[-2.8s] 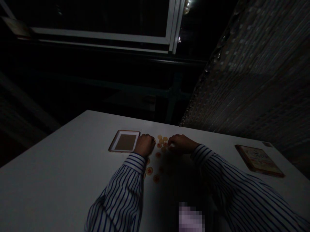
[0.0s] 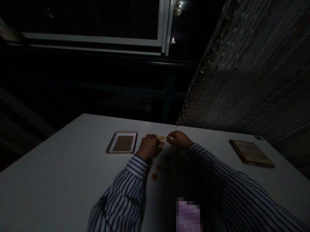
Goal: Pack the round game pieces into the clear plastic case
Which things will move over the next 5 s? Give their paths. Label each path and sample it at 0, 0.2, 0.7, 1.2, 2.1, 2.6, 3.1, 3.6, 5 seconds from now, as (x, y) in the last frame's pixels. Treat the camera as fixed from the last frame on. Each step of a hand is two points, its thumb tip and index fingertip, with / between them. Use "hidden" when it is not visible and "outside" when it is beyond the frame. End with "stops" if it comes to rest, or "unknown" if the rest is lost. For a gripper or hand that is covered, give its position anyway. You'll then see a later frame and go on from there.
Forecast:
round wooden game piece with dark character: (162, 138) (162, 138) (162, 138) (163, 139) (165, 132) (168, 134) (172, 135) (188, 141) (308, 170)
left hand: (163, 148)/(160, 146) (163, 148)/(160, 147) (162, 148)/(160, 146) (163, 141)/(162, 139) (160, 132)/(163, 135) (162, 132)/(165, 136) (164, 134)/(166, 131) (170, 137)/(170, 134) (216, 152)/(213, 148)
right hand: (167, 140)/(168, 138) (168, 141)/(168, 139) (168, 140)/(170, 136) (170, 137)/(170, 133) (169, 138)/(166, 130) (164, 139)/(163, 131) (167, 139)/(166, 132) (181, 138)/(178, 129) (219, 153)/(213, 148)

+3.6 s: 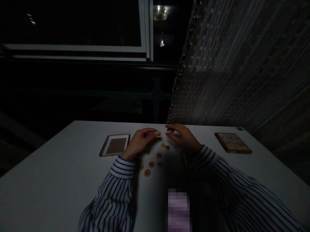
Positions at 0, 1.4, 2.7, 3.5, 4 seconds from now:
round wooden game piece with dark character: (158, 134) (194, 140) stops
left hand: (157, 135)/(158, 132) (197, 144)/(195, 141) (195, 142)/(195, 142) (195, 142)/(196, 144) (195, 140)/(194, 141)
right hand: (167, 134)/(165, 127) (199, 144)/(196, 141) stops

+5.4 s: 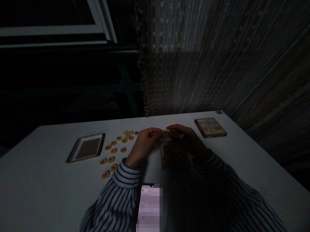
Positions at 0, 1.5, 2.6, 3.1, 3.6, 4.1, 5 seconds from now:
left hand: (163, 132)/(165, 133) (163, 133)/(165, 133) (161, 157)/(163, 150) stops
right hand: (170, 135)/(167, 129) (168, 139)/(167, 131) (170, 150)/(173, 148) (171, 152)/(173, 150) (172, 151)/(173, 149) (172, 151)/(173, 149) (173, 149)/(173, 147)

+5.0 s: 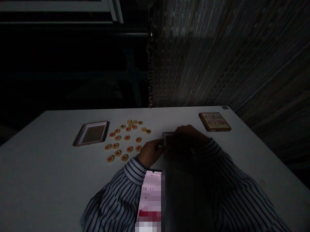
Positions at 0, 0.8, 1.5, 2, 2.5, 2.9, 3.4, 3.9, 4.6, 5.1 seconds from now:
left hand: (165, 147)/(166, 140) (162, 145)/(163, 139) (146, 147)/(147, 143) (142, 149)/(143, 144) (141, 146)/(141, 142) (142, 145)/(141, 141) (140, 148)/(140, 146) (127, 144)/(128, 141) (131, 138)/(133, 134) (147, 123)/(147, 119)
right hand: (176, 140)/(176, 138) (184, 135)/(180, 134) (174, 144)/(171, 142) (181, 147)/(178, 144) (184, 143)/(181, 138) (188, 141)/(185, 135) (190, 140)/(187, 134) (191, 141)/(188, 134) (180, 138)/(177, 133) (169, 121)/(165, 116)

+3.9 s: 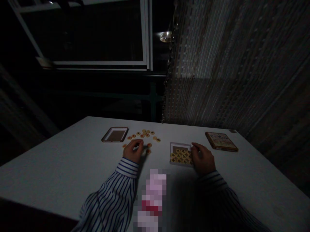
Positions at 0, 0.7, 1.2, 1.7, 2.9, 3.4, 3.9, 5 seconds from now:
round wooden game piece with dark character: (158, 140) (158, 140) (158, 140) (158, 141) (161, 136) (166, 135) (171, 136) (173, 136)
left hand: (142, 142)/(143, 141) (146, 138)/(147, 137) (159, 130)/(159, 128) (159, 142)/(160, 139) (161, 137)/(161, 136) (167, 136)/(169, 132) (170, 138)/(172, 132) (172, 134)/(173, 135)
right hand: (194, 149)/(192, 144) (184, 143)/(182, 140) (176, 129)/(173, 126) (180, 131)/(177, 129) (178, 132)/(175, 130) (177, 132)/(175, 133) (176, 135)/(175, 136) (176, 135)/(173, 135)

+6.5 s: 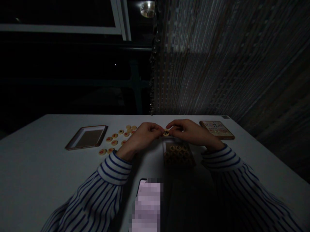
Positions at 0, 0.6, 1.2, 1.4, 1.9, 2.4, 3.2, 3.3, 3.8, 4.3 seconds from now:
round wooden game piece with dark character: (166, 133) (167, 135) (167, 134) (167, 134) (167, 137) (166, 134) (168, 135) (168, 137) (167, 143) (167, 144)
left hand: (164, 131)/(165, 133) (165, 133)/(167, 135) (165, 131)/(166, 134) (168, 135)/(166, 134) (168, 134)/(166, 137) (164, 132)/(166, 135) (162, 131)/(163, 132) (160, 130)/(161, 131) (153, 132)/(151, 131) (152, 132)/(150, 131)
right hand: (171, 132)/(166, 129) (171, 134)/(166, 133) (172, 133)/(166, 130) (172, 133)/(167, 131) (171, 135)/(166, 134) (171, 134)/(165, 131) (169, 138)/(166, 135) (169, 139)/(166, 137) (169, 144)/(169, 145) (170, 146)/(171, 147)

